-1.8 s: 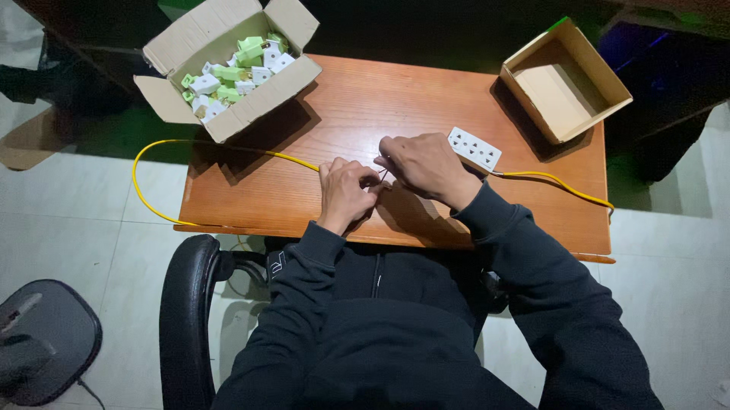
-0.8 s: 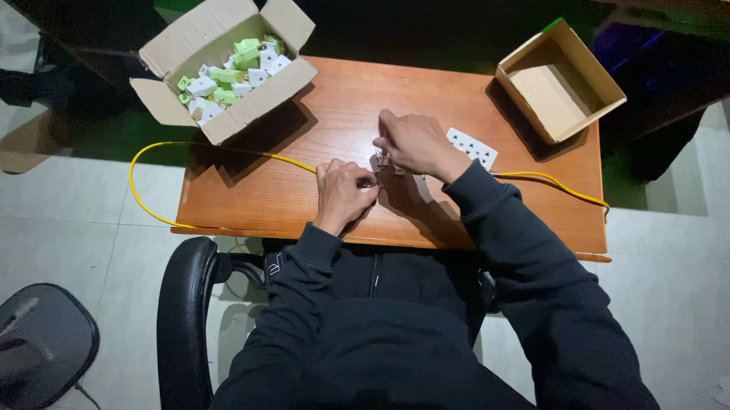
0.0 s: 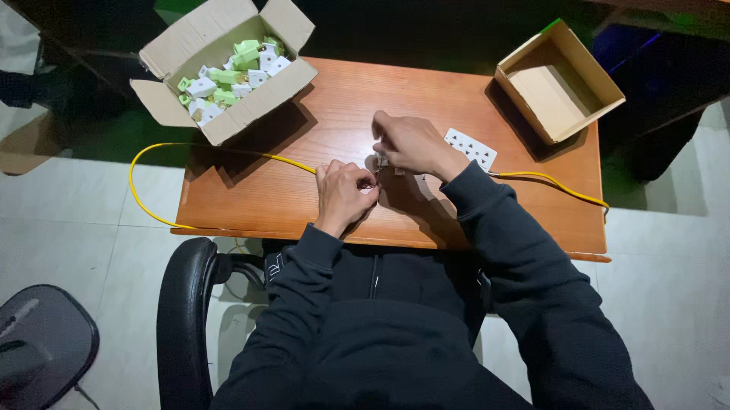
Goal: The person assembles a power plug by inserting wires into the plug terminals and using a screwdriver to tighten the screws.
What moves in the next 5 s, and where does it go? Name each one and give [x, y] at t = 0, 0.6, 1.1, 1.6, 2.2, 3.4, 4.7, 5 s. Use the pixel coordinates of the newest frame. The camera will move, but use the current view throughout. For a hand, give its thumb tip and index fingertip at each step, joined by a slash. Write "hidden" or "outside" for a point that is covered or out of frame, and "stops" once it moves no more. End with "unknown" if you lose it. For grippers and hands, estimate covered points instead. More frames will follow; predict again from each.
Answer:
screwdriver with orange-yellow handle: [380, 156] [378, 166] [384, 166] [400, 167] [407, 172] [379, 156] [379, 164] [376, 166]
right hand: [375, 152]/[382, 134] [380, 162]/[375, 149] [384, 162]/[390, 152] [403, 168]/[404, 159] [403, 180]/[407, 170] [386, 153]/[386, 138] [377, 157]/[385, 142] [370, 160]/[377, 149]

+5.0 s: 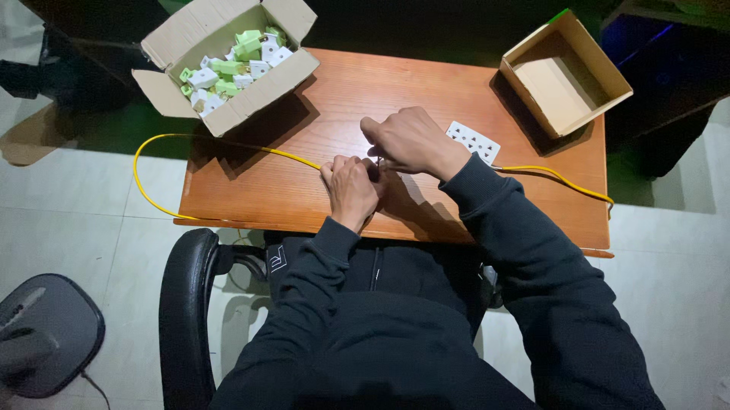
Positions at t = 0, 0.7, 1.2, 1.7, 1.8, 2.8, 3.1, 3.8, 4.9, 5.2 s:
screwdriver with orange-yellow handle: [378, 159] [392, 161] [405, 172] [406, 170] [405, 170] [399, 165] [398, 167] [399, 170] [394, 170] [441, 159]
left hand: [369, 180]/[374, 175] [379, 185]/[375, 180] [381, 183]/[374, 181] [379, 178]/[377, 174] stops
right hand: [371, 154]/[379, 143] [408, 169]/[394, 149] [419, 188]/[410, 164] [410, 180]/[410, 170] [410, 180]/[410, 167] [396, 167]/[403, 160] [393, 163]/[408, 163] [397, 165]/[409, 164] [394, 164]/[401, 164] [435, 159]/[441, 155]

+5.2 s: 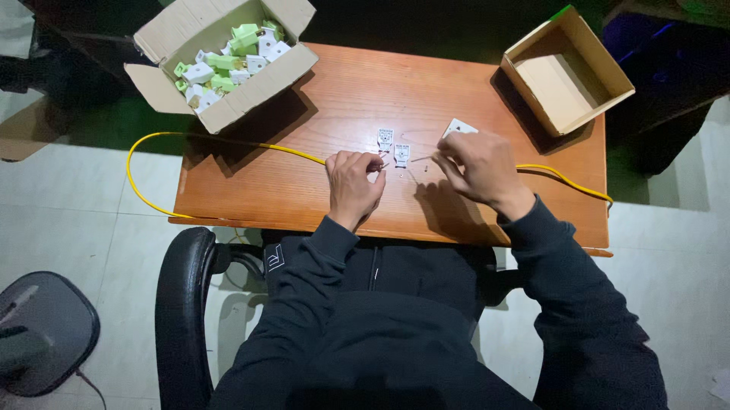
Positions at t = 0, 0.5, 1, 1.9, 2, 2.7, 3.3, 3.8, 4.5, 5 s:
screwdriver with orange-yellow handle: [443, 156] [431, 180] [432, 182] stops
white plug casing half: [386, 138] [386, 138] [386, 138] [386, 138] [383, 139] [367, 147] [369, 157] stops
left hand: [384, 174]/[380, 168] [383, 171]/[387, 164] [385, 173]/[385, 169] [380, 158]/[373, 140] [378, 156]/[371, 140] [355, 152]/[351, 139] [361, 159]/[364, 155] [369, 168]/[367, 155] stops
right hand: [436, 156]/[442, 152] [430, 186]/[438, 179] [408, 174]/[411, 170] [413, 147]/[406, 142] [405, 138]/[397, 130] [378, 152]/[371, 134] [387, 159]/[387, 155] [382, 149]/[381, 155] stops

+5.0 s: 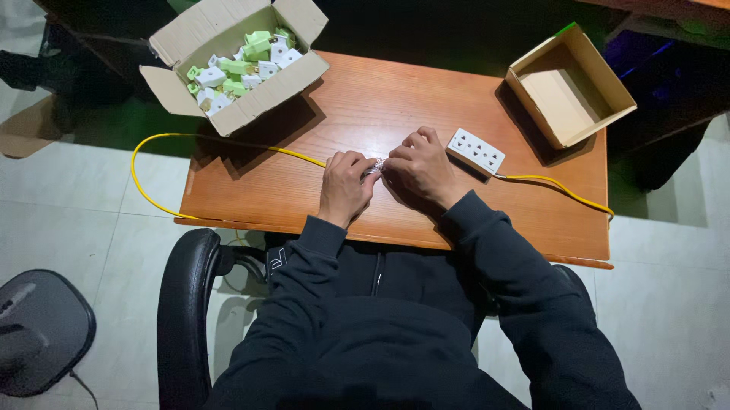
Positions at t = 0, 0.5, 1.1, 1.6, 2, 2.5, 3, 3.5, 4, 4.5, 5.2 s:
white plug casing half: hidden hidden [402, 164] [403, 156] [400, 151] [398, 146] [398, 143] [369, 164] [372, 165] stops
right hand: [389, 160]/[388, 166] [385, 165]/[389, 168] [410, 175]/[405, 151] [409, 158]/[407, 147] [397, 155]/[393, 147] [398, 155]/[385, 138] [415, 148]/[402, 134] [381, 171]/[386, 169] [387, 165]/[387, 163] [382, 174]/[382, 162] [379, 181]/[377, 159]

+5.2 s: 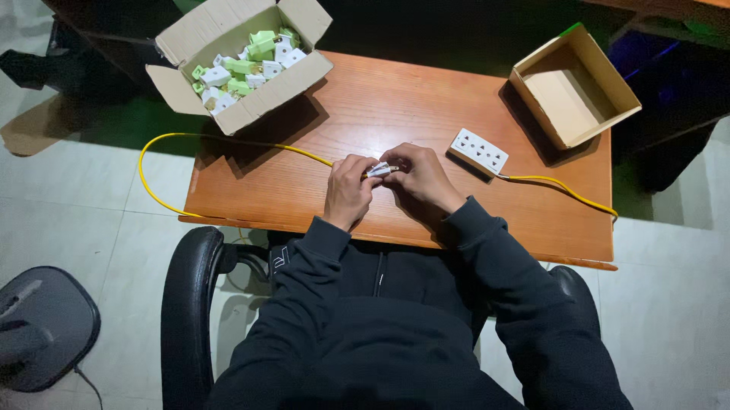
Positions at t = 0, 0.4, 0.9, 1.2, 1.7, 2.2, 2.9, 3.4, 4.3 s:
right hand: [382, 181]/[381, 159] [381, 180]/[381, 161] [386, 175]/[383, 163] [380, 174]/[382, 160] [375, 170]/[379, 160] [378, 169]/[383, 161] [388, 163]/[389, 154] [372, 172]/[384, 153] [375, 165]/[388, 151]

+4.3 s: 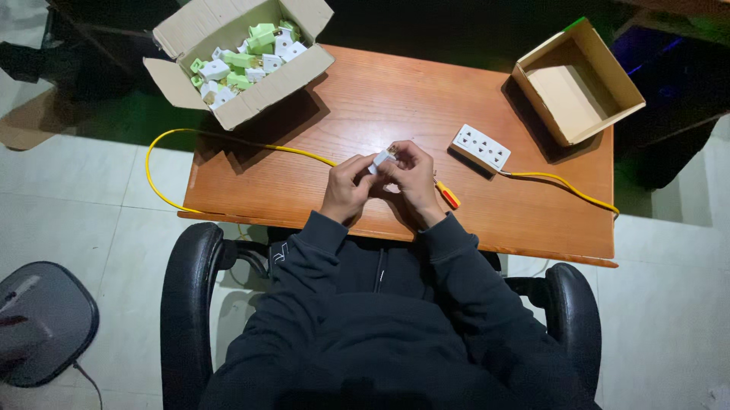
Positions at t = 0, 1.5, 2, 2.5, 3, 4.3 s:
right hand: [377, 161]/[390, 147] [445, 176]/[433, 168] [435, 177]/[437, 169] [432, 167]/[435, 169] [423, 160]/[417, 154] [411, 183]/[406, 177]

